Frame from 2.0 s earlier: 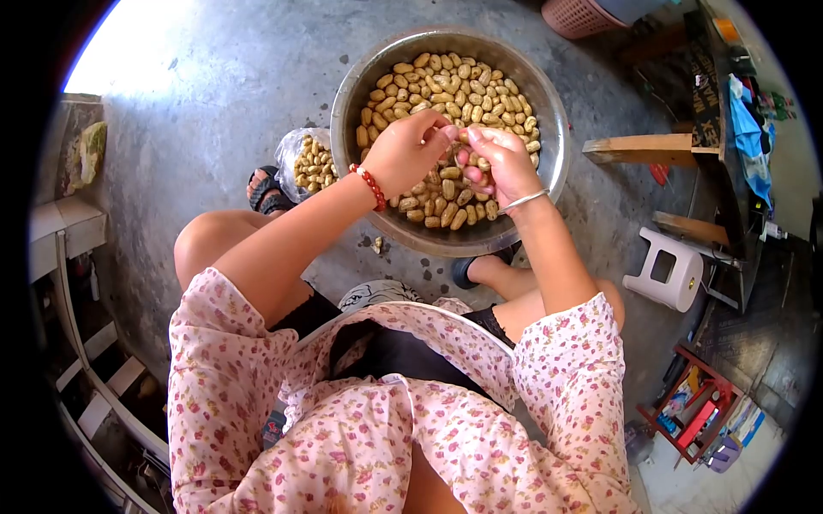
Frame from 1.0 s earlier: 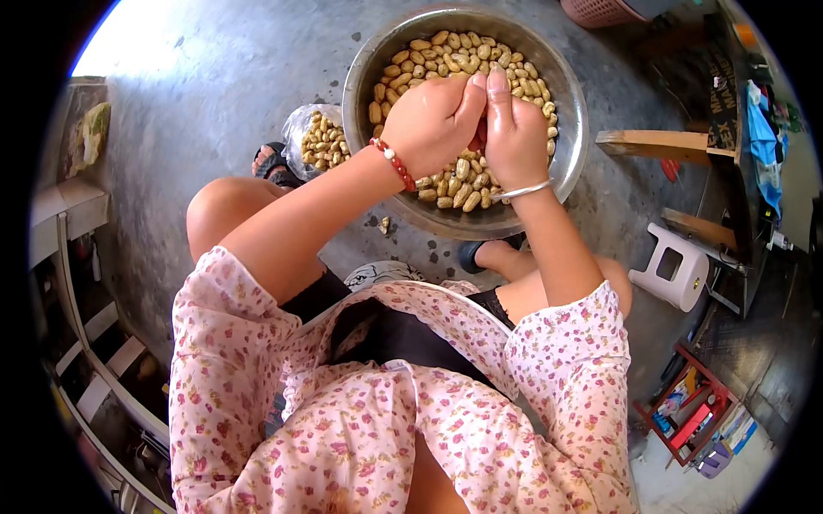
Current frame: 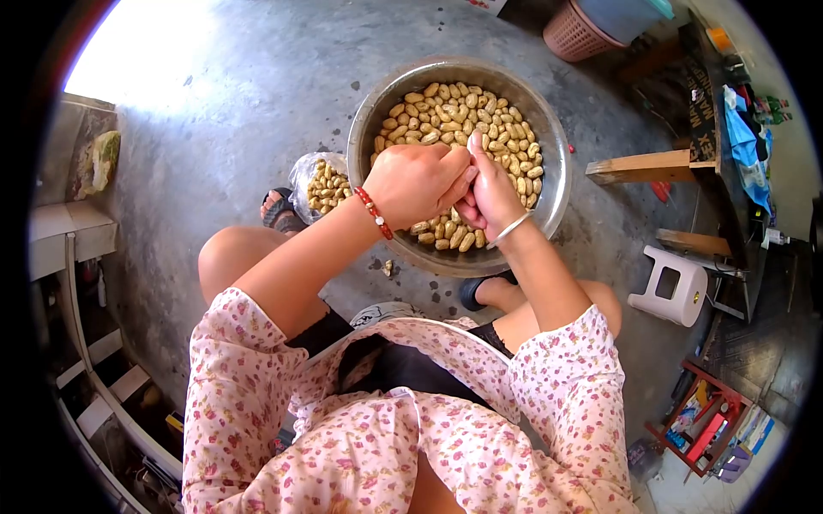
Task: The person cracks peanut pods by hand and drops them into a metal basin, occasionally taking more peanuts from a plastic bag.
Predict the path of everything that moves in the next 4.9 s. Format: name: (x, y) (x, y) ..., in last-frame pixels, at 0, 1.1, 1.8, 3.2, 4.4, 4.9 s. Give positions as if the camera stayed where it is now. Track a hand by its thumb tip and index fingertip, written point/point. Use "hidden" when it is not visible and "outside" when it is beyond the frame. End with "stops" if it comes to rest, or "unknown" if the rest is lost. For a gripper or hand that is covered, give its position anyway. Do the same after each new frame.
handful of peanut pods: (465, 173) (435, 159) hidden (463, 158) (433, 194) (434, 182)
left hand: (470, 170)/(450, 171) (431, 94)/(445, 109) (459, 158)/(459, 196) (464, 127)/(466, 164) (430, 158)/(449, 175) (436, 137)/(458, 147)
right hand: (481, 130)/(460, 184) (478, 156)/(456, 158) (440, 167)/(451, 181) (476, 121)/(455, 141) (457, 185)/(455, 169) (490, 149)/(477, 138)

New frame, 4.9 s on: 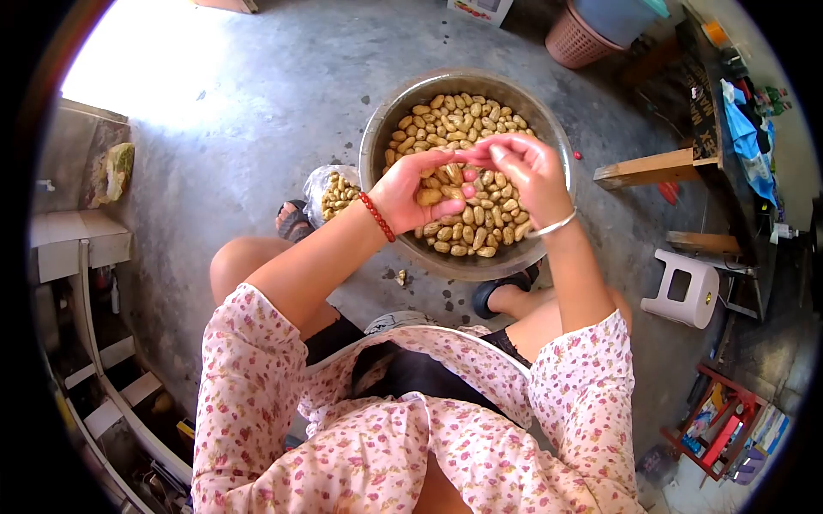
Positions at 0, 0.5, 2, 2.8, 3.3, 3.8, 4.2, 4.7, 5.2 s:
handful of peanut pods: (441, 188) (313, 192) hidden hidden hidden hidden hidden hidden hidden
handful of peanut pods: hidden hidden hidden (481, 191) (489, 177) (479, 170) (472, 164) (462, 156) (481, 171)
left hand: (441, 144)/(463, 154) (313, 174)/(319, 173) (474, 181)/(459, 196) (473, 142)/(477, 177) (453, 126)/(461, 168) (477, 155)/(466, 175) (490, 166)/(458, 170) (452, 106)/(481, 124) (477, 153)/(472, 155)
right hand: (492, 154)/(480, 145) (471, 209)/(480, 180) (474, 165)/(464, 208) (494, 143)/(487, 187) (500, 150)/(484, 162) (480, 148)/(471, 188) (474, 155)/(469, 180) (507, 136)/(470, 151) (490, 136)/(474, 159)

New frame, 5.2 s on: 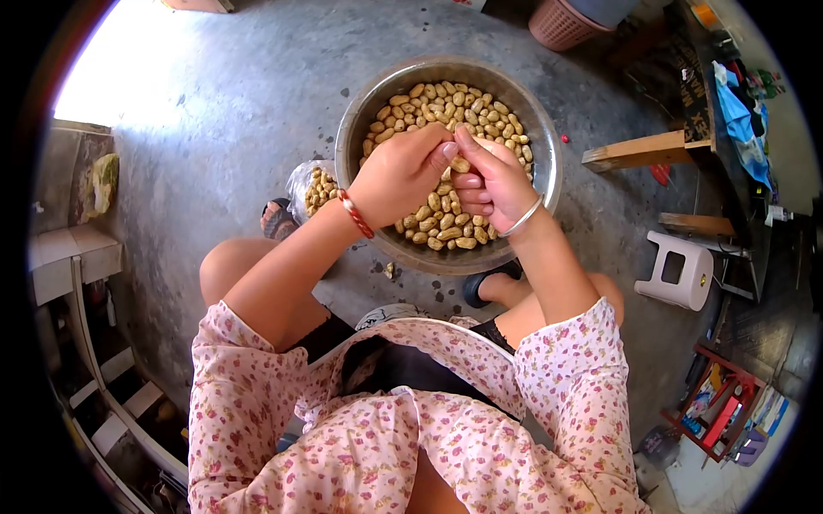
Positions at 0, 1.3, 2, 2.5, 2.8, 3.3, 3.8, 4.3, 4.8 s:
handful of peanut pods: (458, 164) hidden (428, 158) (428, 165) (453, 158) (437, 175) (419, 193) (410, 162) (405, 174)
left hand: (453, 146)/(449, 148) (450, 157)/(434, 169) (433, 139)/(445, 146) (440, 130)/(448, 146) (456, 165)/(440, 166) (445, 143)/(445, 175) (439, 135)/(447, 171) (423, 109)/(433, 145) (415, 141)/(428, 155)
right hand: (465, 128)/(450, 152) (454, 152)/(457, 174) (476, 169)/(483, 169) (487, 148)/(471, 137) (463, 138)/(456, 153) (447, 136)/(452, 156) (433, 142)/(442, 164) (454, 183)/(467, 190) (461, 186)/(464, 188)

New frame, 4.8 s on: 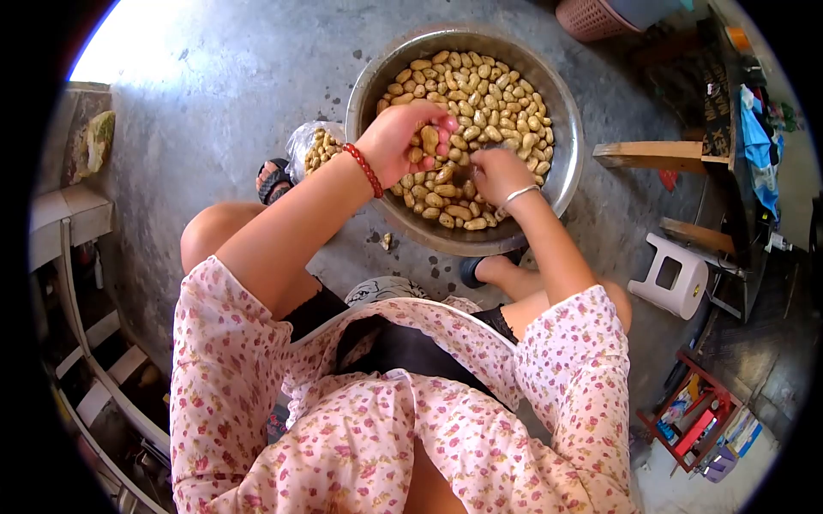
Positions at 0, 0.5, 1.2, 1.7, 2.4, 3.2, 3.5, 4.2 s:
handful of peanut pods: (426, 143) (434, 150) (448, 161) (452, 156) (456, 151) hidden hidden hidden
left hand: (441, 109)/(453, 125) (471, 133)/(461, 152) (463, 111)/(472, 151) (458, 156)/(462, 148) (478, 139)/(484, 152) (474, 149)/(466, 159) (469, 137)/(465, 161) (493, 129)/(474, 154)
right hand: (478, 163)/(480, 165) (474, 128)/(475, 161) (486, 116)/(473, 117) (506, 130)/(509, 137) (492, 179)/(498, 164) (481, 124)/(475, 161) (473, 119)/(475, 148) (501, 123)/(494, 154)

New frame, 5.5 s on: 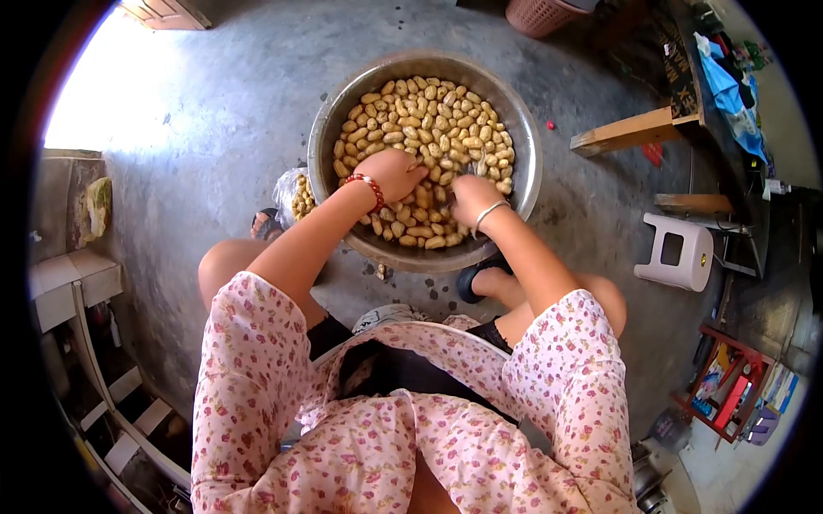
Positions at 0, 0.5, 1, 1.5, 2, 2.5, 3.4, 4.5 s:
handful of peanut pods: hidden (436, 159) (439, 159) (441, 159) (359, 158) (288, 219) hidden hidden
left hand: (419, 172)/(408, 177) (440, 151)/(445, 148) (437, 149)/(414, 162) (444, 157)/(424, 160) (362, 122)/(388, 129) (283, 206)/(292, 206) (388, 210)/(405, 211) (422, 140)/(404, 169)
right hand: (462, 194)/(463, 191) (450, 131)/(427, 151) (440, 142)/(425, 181) (434, 128)/(433, 159) (430, 224)/(427, 217) (440, 207)/(446, 201) (447, 203)/(448, 199) (424, 137)/(426, 171)

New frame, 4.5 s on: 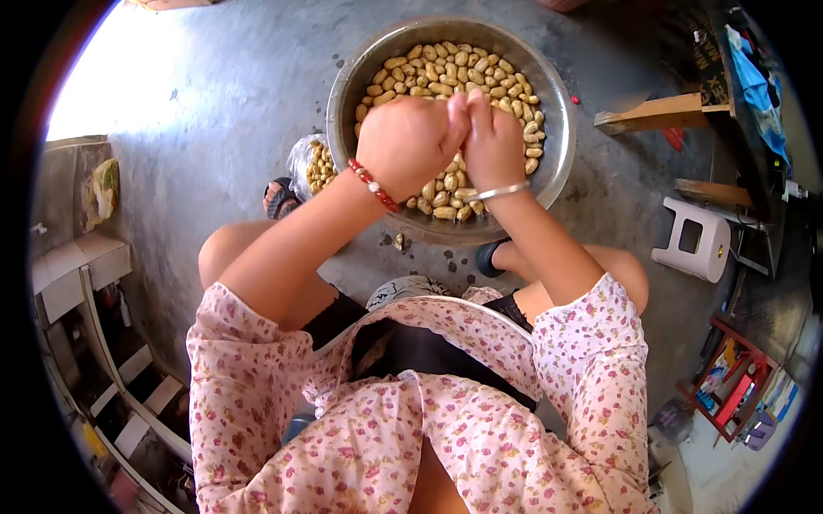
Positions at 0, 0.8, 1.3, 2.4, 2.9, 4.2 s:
handful of peanut pods: hidden (450, 144) hidden hidden hidden (416, 124)
left hand: (459, 104)/(437, 135) (450, 116)/(458, 130) (427, 179)/(437, 168) (451, 125)/(442, 152) (450, 111)/(433, 140) (431, 95)/(433, 96)
right hand: (460, 101)/(461, 138) (459, 104)/(473, 146) (477, 172)/(478, 168) (461, 108)/(460, 141) (453, 109)/(450, 139) (476, 161)/(476, 156)

